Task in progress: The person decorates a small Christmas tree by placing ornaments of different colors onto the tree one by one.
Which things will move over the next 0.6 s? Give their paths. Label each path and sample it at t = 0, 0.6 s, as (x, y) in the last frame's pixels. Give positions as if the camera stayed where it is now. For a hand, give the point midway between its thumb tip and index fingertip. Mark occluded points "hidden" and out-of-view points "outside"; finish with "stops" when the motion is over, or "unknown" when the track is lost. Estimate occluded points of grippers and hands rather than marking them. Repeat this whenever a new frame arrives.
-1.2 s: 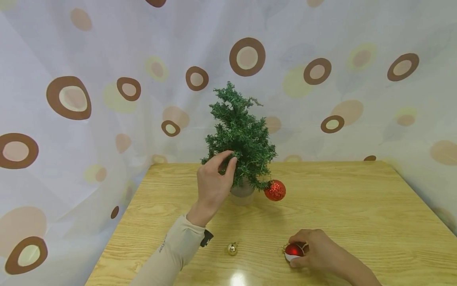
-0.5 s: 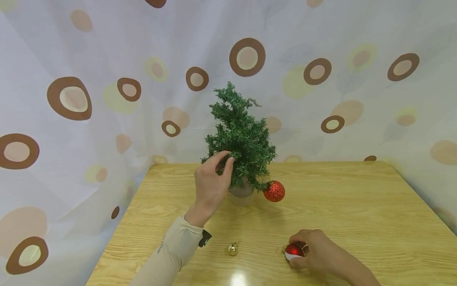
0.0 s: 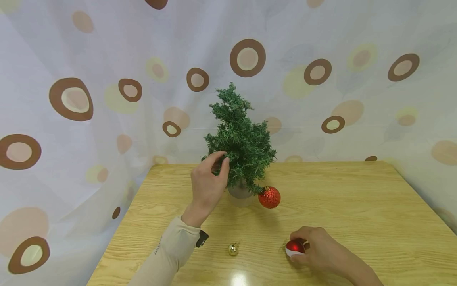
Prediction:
red and white ball ornament: (295, 249) (299, 237)
right hand: (292, 246) (293, 237)

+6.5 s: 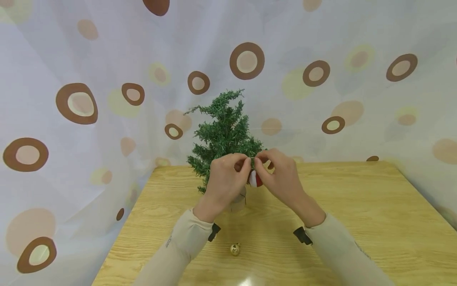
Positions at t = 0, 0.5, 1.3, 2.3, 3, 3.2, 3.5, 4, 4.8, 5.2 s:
left hand: (255, 161) (254, 160) (252, 164) (226, 157) stops
right hand: (260, 160) (259, 160) (259, 164) (260, 168) (267, 198) (262, 206) (251, 218) (244, 234) (237, 245) (237, 246)

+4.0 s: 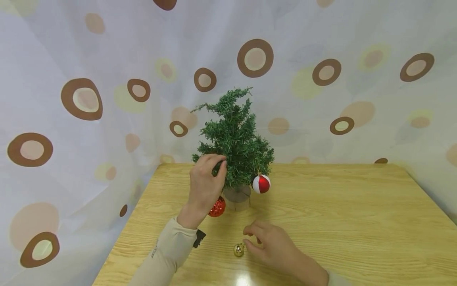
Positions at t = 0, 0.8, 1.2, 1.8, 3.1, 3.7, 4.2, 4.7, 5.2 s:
small green Christmas tree: (235, 148) (235, 148) (235, 148) (235, 149) (234, 149) (231, 151) (227, 154) (224, 156) (224, 156)
red and white ball ornament: (261, 184) (261, 184) (261, 184) (261, 184) (257, 187) (235, 196) (212, 199) (200, 197) (197, 196)
small gold ball ornament: (239, 250) (239, 249) (239, 249) (239, 251) (243, 240) (260, 216) (265, 208) (267, 201) (266, 195)
left hand: (232, 159) (232, 160) (232, 160) (232, 160) (228, 158) (216, 155) (207, 152) (204, 151) (204, 148)
right hand: (249, 235) (242, 246) (241, 247) (241, 249) (247, 239) (261, 216) (266, 209) (271, 200) (270, 196)

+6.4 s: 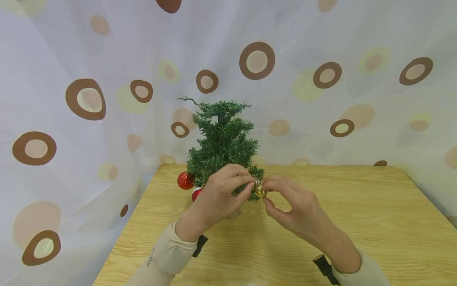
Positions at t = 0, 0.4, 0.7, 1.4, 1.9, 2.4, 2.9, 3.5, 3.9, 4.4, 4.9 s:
small gold ball ornament: (261, 193) (256, 198) (255, 200) (255, 199) (261, 203) (265, 205) (262, 207) stops
left hand: (259, 184) (255, 178) (255, 178) (261, 184) (264, 191) (264, 193) (260, 194) (260, 197) (261, 197) (259, 190) (211, 163)
right hand: (267, 193) (263, 198) (261, 200) (261, 187) (268, 191) (269, 191) (270, 192) (269, 195) (268, 195) (275, 188) (286, 175)

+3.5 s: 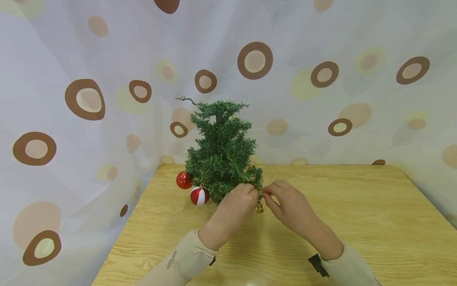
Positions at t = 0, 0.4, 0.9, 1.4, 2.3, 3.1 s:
left hand: (259, 196) (259, 196) (257, 189) (209, 163) (207, 165) unknown
right hand: (267, 194) (266, 194) (273, 187) (284, 174) (288, 169) (290, 169)

